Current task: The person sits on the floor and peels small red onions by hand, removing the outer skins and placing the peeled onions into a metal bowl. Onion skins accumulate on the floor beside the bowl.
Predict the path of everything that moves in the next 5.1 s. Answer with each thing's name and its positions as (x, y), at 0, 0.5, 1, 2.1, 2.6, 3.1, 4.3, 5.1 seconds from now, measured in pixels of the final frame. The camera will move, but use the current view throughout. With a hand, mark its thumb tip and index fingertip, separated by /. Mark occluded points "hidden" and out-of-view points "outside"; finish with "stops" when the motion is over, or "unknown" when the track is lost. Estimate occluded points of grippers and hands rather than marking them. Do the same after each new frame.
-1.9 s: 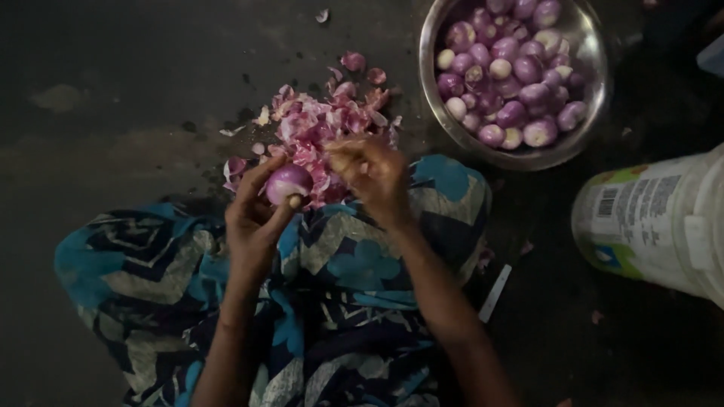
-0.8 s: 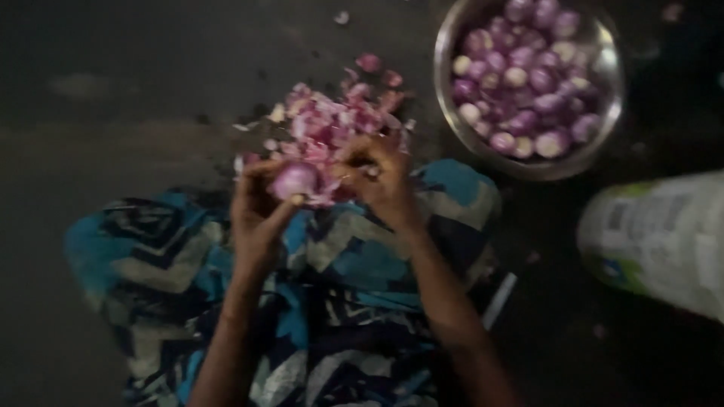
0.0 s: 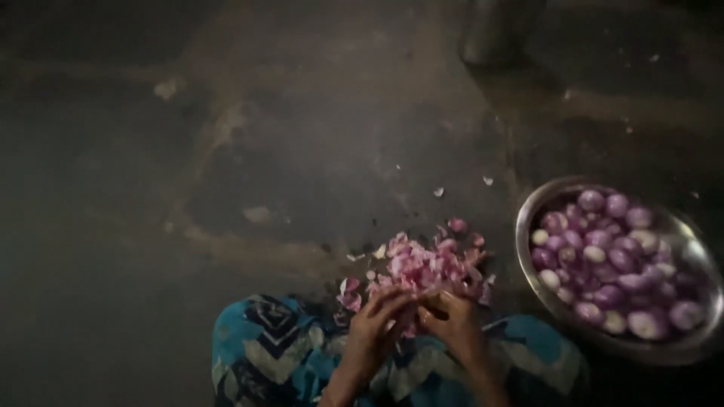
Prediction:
small red onion: (371, 295) (361, 287) (391, 307) (408, 309) (396, 302) (394, 319) (361, 260) (339, 256)
left hand: (405, 319)/(409, 296) (349, 282)/(368, 274) (380, 287)/(399, 273) (402, 318)/(405, 303) (398, 315)/(392, 296) (406, 330)/(383, 304) (333, 255)/(368, 255) (321, 256)/(355, 254)
right hand: (421, 310)/(418, 297) (429, 304)/(435, 299) (420, 324)/(421, 288) (423, 330)/(421, 291) (428, 315)/(426, 297) (416, 321)/(420, 311) (410, 323)/(414, 308) (403, 325)/(394, 322)

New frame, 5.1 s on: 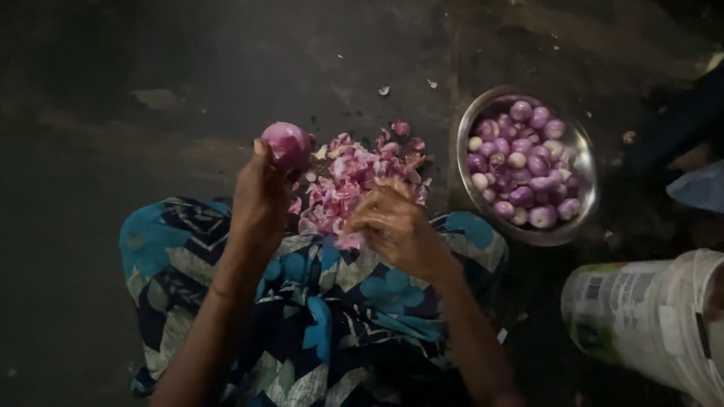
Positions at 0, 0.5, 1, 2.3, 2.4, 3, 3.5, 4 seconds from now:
small red onion: (286, 145) (318, 162) (318, 154) (286, 130) (291, 134) (323, 197) (324, 193) (304, 157)
left hand: (267, 142)/(304, 144) (316, 169)/(322, 151) (318, 165)/(317, 145) (261, 131)/(291, 116) (275, 139)/(295, 118) (298, 194)/(342, 173) (324, 196)/(337, 170) (279, 152)/(317, 153)
right hand: (357, 218)/(347, 215) (331, 194)/(341, 158) (331, 182)/(344, 164) (317, 184)/(335, 151) (321, 163)/(331, 150) (346, 235)/(356, 196) (337, 233)/(351, 199) (601, 196)/(639, 190)

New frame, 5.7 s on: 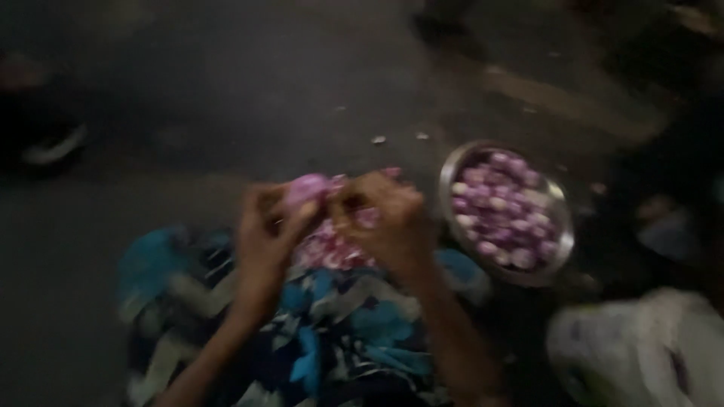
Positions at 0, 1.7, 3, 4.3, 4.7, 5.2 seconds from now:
small red onion: (307, 194) (272, 182) (339, 218) (310, 232) (326, 235) (338, 231)
left hand: (304, 205)/(289, 196) (300, 211)/(274, 164) (344, 246)/(340, 185) (346, 234)/(343, 183) (348, 251)/(346, 195) (334, 258)/(343, 208)
right hand: (330, 212)/(339, 199) (351, 213)/(356, 184) (364, 234)/(363, 194) (333, 242)/(334, 229) (350, 238)/(355, 225) (412, 217)/(410, 214)

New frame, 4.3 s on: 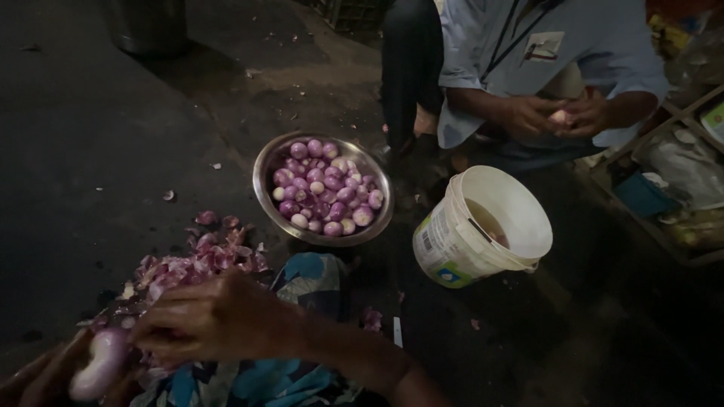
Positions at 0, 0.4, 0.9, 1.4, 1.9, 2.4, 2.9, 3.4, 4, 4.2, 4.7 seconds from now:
small red onion: (102, 363) (119, 355) (130, 341) (123, 349) (100, 344) (99, 342) (99, 335) (107, 338) (117, 342) (109, 339) (110, 340)
left hand: (151, 333)/(107, 286) (160, 349)/(113, 299) (143, 370)/(122, 313) (163, 365)/(107, 317) (26, 366)/(118, 327) (78, 357)/(109, 312) (68, 350)/(114, 316) (60, 352)/(114, 322) (42, 344)/(132, 312) (91, 343)/(141, 319) (59, 343)/(136, 330)
right hand: (146, 348)/(140, 334) (156, 333)/(152, 318) (206, 269)/(199, 270) (168, 334)/(142, 309) (172, 298)/(156, 287) (134, 365)/(119, 329) (139, 336)/(130, 315) (147, 335)/(136, 323) (188, 332)/(183, 328) (192, 326)/(191, 322) (176, 318)/(166, 293)

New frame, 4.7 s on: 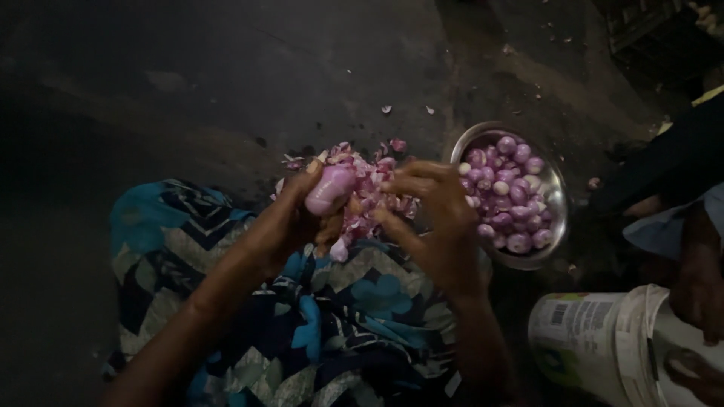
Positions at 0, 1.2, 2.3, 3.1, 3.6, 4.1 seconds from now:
small red onion: (330, 190) (340, 204) (342, 186) (338, 197) (328, 198) (338, 192)
left hand: (311, 167)/(344, 196) (327, 191)/(337, 229) (333, 192)/(346, 159) (347, 220)/(339, 170) (316, 209)/(316, 166) (317, 190)/(313, 155)
right hand: (381, 213)/(395, 190) (364, 207)/(368, 191) (340, 208)/(354, 171) (364, 200)/(368, 182) (417, 176)/(426, 163) (329, 213)/(343, 168)

